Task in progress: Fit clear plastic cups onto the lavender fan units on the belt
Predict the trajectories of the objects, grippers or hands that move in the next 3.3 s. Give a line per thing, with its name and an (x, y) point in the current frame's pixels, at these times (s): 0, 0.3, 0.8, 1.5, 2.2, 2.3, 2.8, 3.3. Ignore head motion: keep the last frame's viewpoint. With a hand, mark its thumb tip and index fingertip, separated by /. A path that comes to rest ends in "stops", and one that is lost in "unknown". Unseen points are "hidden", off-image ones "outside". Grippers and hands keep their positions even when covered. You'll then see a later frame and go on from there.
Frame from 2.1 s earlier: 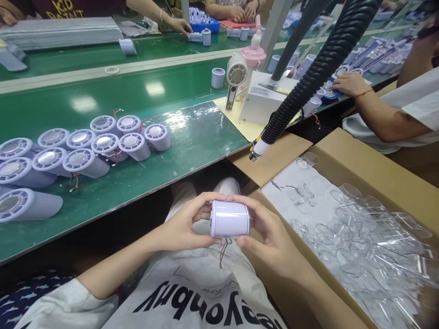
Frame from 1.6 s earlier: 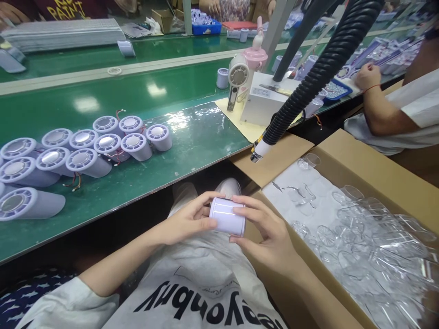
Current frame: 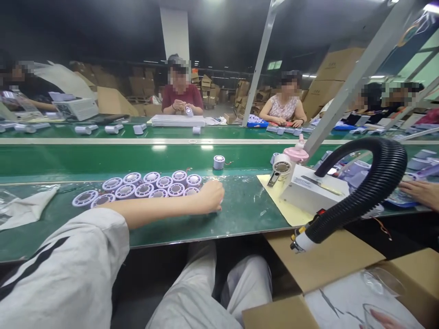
lavender fan unit: (217, 207) (227, 214) (244, 301) (258, 297) (260, 307) (260, 307) (260, 310) (259, 312)
clear plastic cup: hidden hidden (266, 280) (268, 300) (274, 317) (272, 317) (268, 319) (266, 320)
left hand: (221, 209)/(219, 200) (234, 228)/(228, 212) (257, 286)/(257, 295) (257, 323)/(265, 281) outside/(270, 284) outside/(270, 284) outside/(270, 286) outside/(269, 287)

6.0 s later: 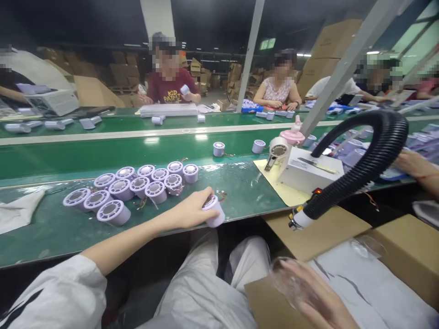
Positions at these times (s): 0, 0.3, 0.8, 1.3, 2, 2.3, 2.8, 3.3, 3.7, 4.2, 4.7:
lavender fan unit: (213, 210) (241, 279) (250, 267) (257, 271) (259, 278) (261, 278) (261, 279) (287, 243) (285, 234) (278, 250) (276, 255)
clear plastic cup: hidden (262, 260) (266, 264) (266, 270) (270, 285) (267, 284) (266, 284) (290, 249) (288, 240) (297, 266) (299, 277)
left hand: (216, 210)/(215, 203) (252, 264)/(252, 275) (256, 287)/(257, 261) (255, 292)/(262, 256) (252, 309)/(264, 258) (252, 310)/(266, 258) (250, 313)/(266, 259) (284, 246)/(286, 222) (280, 239)/(282, 219) (266, 263)/(274, 240) (260, 266)/(285, 278)

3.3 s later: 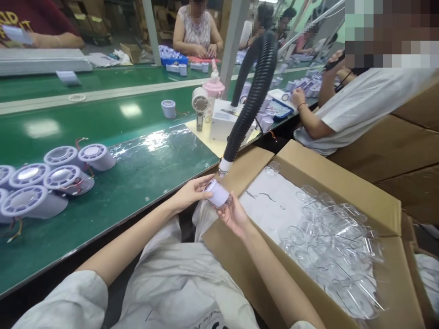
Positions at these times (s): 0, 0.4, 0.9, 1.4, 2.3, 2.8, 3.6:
lavender fan unit: (217, 193) (212, 187) (201, 205) (202, 210) (208, 228) (207, 233) (132, 110)
clear plastic cup: (221, 196) (217, 191) (225, 208) (227, 215) (212, 228) (211, 234) (135, 112)
left hand: (215, 196)/(217, 175) (212, 192)/(214, 174) (201, 218)/(205, 196) (197, 223)/(216, 222) (204, 248)/(212, 209) (198, 259)/(207, 209) (141, 110)/(129, 109)
right hand: (228, 191)/(214, 193) (224, 183)/(208, 187) (231, 191)/(222, 205) (231, 196)/(221, 213) (220, 208)/(205, 236) (213, 248)/(208, 217) (278, 219)/(282, 219)

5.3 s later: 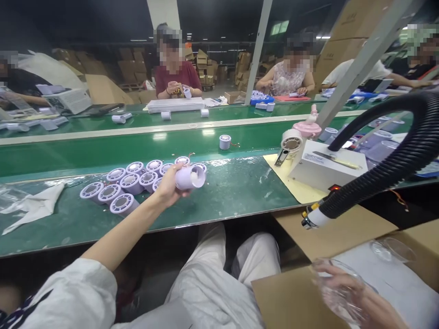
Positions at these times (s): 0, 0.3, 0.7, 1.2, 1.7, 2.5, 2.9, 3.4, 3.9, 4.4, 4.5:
lavender fan unit: (190, 177) (244, 263) (252, 285) (266, 275) (268, 273) (293, 232) (289, 250) (285, 280) (296, 242) (296, 233) (291, 237)
clear plastic cup: hidden (271, 252) (275, 271) (278, 279) (278, 279) (301, 240) (296, 256) (294, 286) (301, 249) (299, 238) (296, 243)
left hand: (191, 167)/(199, 179) (242, 230)/(245, 257) (272, 283)/(266, 285) (266, 304)/(279, 263) (267, 296)/(271, 249) (298, 238)/(294, 219) (286, 265)/(290, 233) (275, 307)/(295, 261) (302, 243)/(297, 224) (298, 235)/(298, 218) (291, 242)/(295, 220)

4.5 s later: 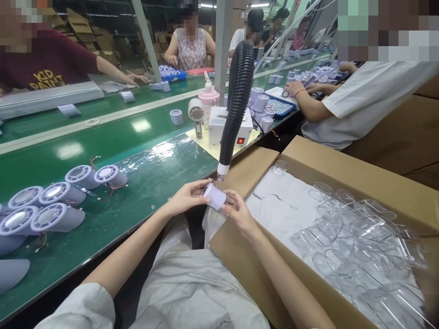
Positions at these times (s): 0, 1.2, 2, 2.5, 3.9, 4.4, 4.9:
lavender fan unit: (214, 196) (215, 241) (213, 252) (215, 252) hidden (134, 132) (134, 132)
clear plastic cup: (218, 199) (220, 241) (219, 252) (220, 252) hidden (135, 135) (135, 135)
lavender fan unit: (110, 176) (110, 176) (110, 176) (110, 176) (110, 176) (110, 176) (149, 196)
left hand: (212, 201)/(215, 181) (202, 270)/(210, 218) (198, 276)/(207, 233) (203, 278)/(211, 235) unknown
right hand: (222, 206)/(224, 193) (223, 227)/(223, 236) (220, 246)/(221, 241) (223, 224)/(211, 260) (302, 226)/(306, 230) unknown

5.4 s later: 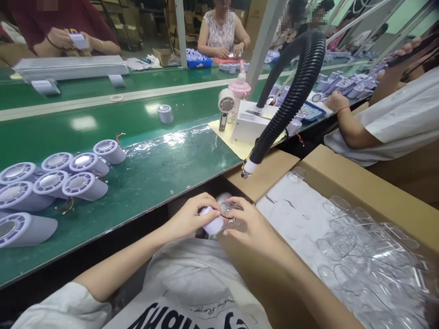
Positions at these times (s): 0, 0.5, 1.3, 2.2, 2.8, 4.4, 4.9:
lavender fan unit: (211, 220) (218, 222) (216, 225) (218, 229) (216, 226) (149, 108) (149, 108)
clear plastic cup: (230, 212) (228, 221) (228, 226) (225, 231) (223, 227) (151, 112) (151, 112)
lavender fan unit: (110, 152) (110, 152) (110, 152) (110, 152) (110, 152) (110, 152) (150, 164)
left hand: (220, 211)/(221, 215) (219, 242)/(225, 207) (213, 250)/(223, 207) (212, 253)/(223, 209) (214, 244)/(220, 208) (130, 124)/(116, 124) (151, 148)/(158, 158)
right hand: (227, 229)/(223, 223) (235, 211)/(236, 224) (228, 239)/(225, 214) (232, 210)/(218, 231) (229, 230)/(226, 219) unknown

